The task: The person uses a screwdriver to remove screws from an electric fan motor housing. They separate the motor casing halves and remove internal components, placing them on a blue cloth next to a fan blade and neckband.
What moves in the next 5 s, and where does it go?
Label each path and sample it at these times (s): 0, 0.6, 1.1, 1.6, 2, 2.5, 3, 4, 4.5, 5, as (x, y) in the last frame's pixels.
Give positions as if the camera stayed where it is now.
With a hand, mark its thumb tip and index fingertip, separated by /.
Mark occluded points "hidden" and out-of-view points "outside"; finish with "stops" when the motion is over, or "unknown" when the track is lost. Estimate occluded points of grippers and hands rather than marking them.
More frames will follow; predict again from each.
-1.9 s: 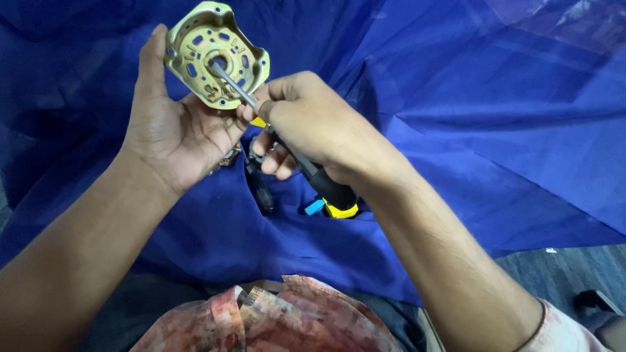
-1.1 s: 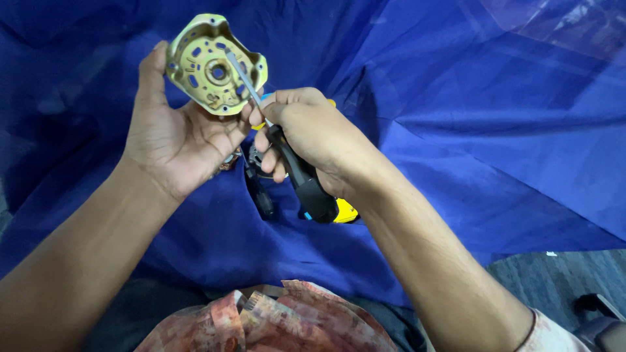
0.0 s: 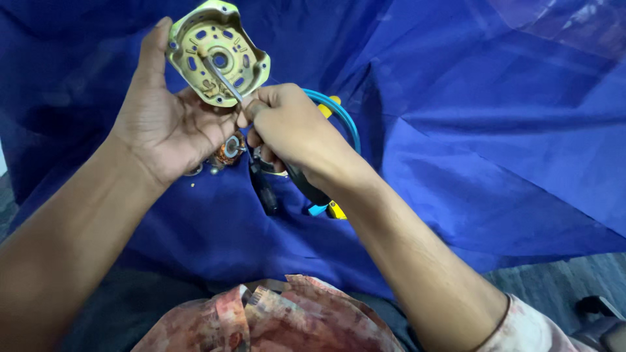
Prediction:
brass-colored motor casing half: (218, 56) (211, 49) (197, 42) (163, 25) (151, 8) (84, 35) outside outside outside (105, 28)
black-handled flathead screwdriver: (262, 132) (271, 137) (274, 138) (277, 116) (276, 108) (263, 121) (163, 166) (3, 202) (67, 151) (252, 98)
left hand: (154, 22)/(231, 61) (139, 19)/(229, 49) (131, 14)/(218, 42) (105, 14)/(180, 12) (76, 11)/outside (7, 21)/(104, 14) outside outside outside (10, 1)/(118, 7)
right hand: (246, 104)/(242, 126) (249, 100)/(245, 131) (255, 103)/(248, 125) (259, 80)/(248, 103) (270, 67)/(253, 87) (255, 86)/(241, 103) (150, 126)/(138, 142) outside (26, 123)/(25, 139) (227, 77)/(220, 87)

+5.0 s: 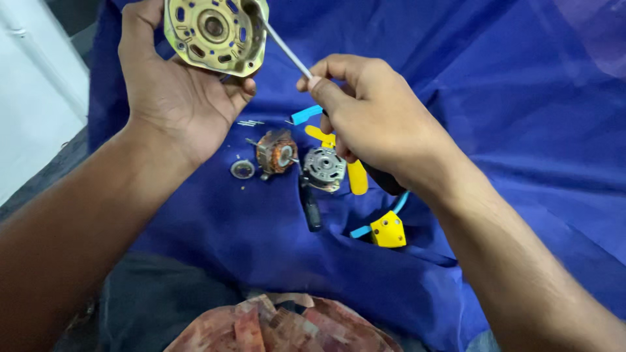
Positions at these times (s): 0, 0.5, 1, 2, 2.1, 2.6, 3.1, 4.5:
brass-colored motor casing half: (214, 29) (285, 45) (297, 54) (295, 56) (297, 61) (296, 62) (300, 60) (302, 43)
black-handled flathead screwdriver: (334, 109) (352, 106) (360, 116) (376, 109) (376, 111) (355, 118) (358, 118) (358, 107)
left hand: (149, 0)/(227, 11) outside/(294, 25) (253, 13)/(308, 31) (253, 11)/(311, 36) (259, 19)/(311, 41) (259, 25)/(303, 39) (263, 23)/(311, 37) (256, 15)/(317, 16)
right hand: (315, 86)/(305, 94) (348, 100)/(338, 97) (352, 109)/(346, 94) (372, 113)/(362, 91) (374, 115)/(363, 92) (353, 116)/(347, 95) (353, 118)/(344, 98) (357, 109)/(348, 88)

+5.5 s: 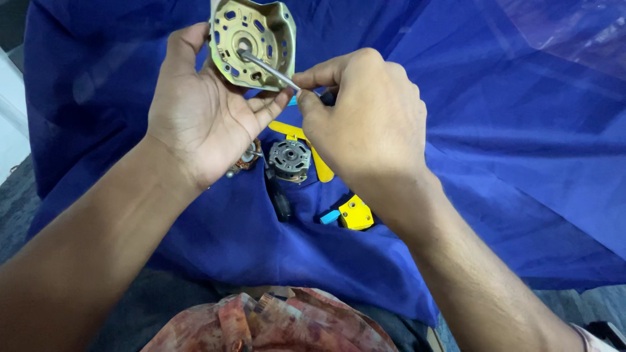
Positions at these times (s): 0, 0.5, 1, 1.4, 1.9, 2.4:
brass-colored motor casing half: (250, 45) (230, 35) (235, 45) (226, 46) (189, 68) (156, 47)
black-handled flathead screwdriver: (309, 96) (313, 93) (312, 98) (314, 116) (293, 160) (281, 176)
left hand: (201, 25)/(259, 24) (175, 29)/(235, 16) (185, 29)/(240, 21) (177, 32)/(228, 21) (174, 36)/(168, 52) (98, 47)/(166, 40)
right hand: (307, 93)/(301, 77) (311, 93)/(307, 77) (307, 94)/(306, 78) (303, 94)/(286, 97) (285, 126)/(260, 99) (263, 153)/(239, 141)

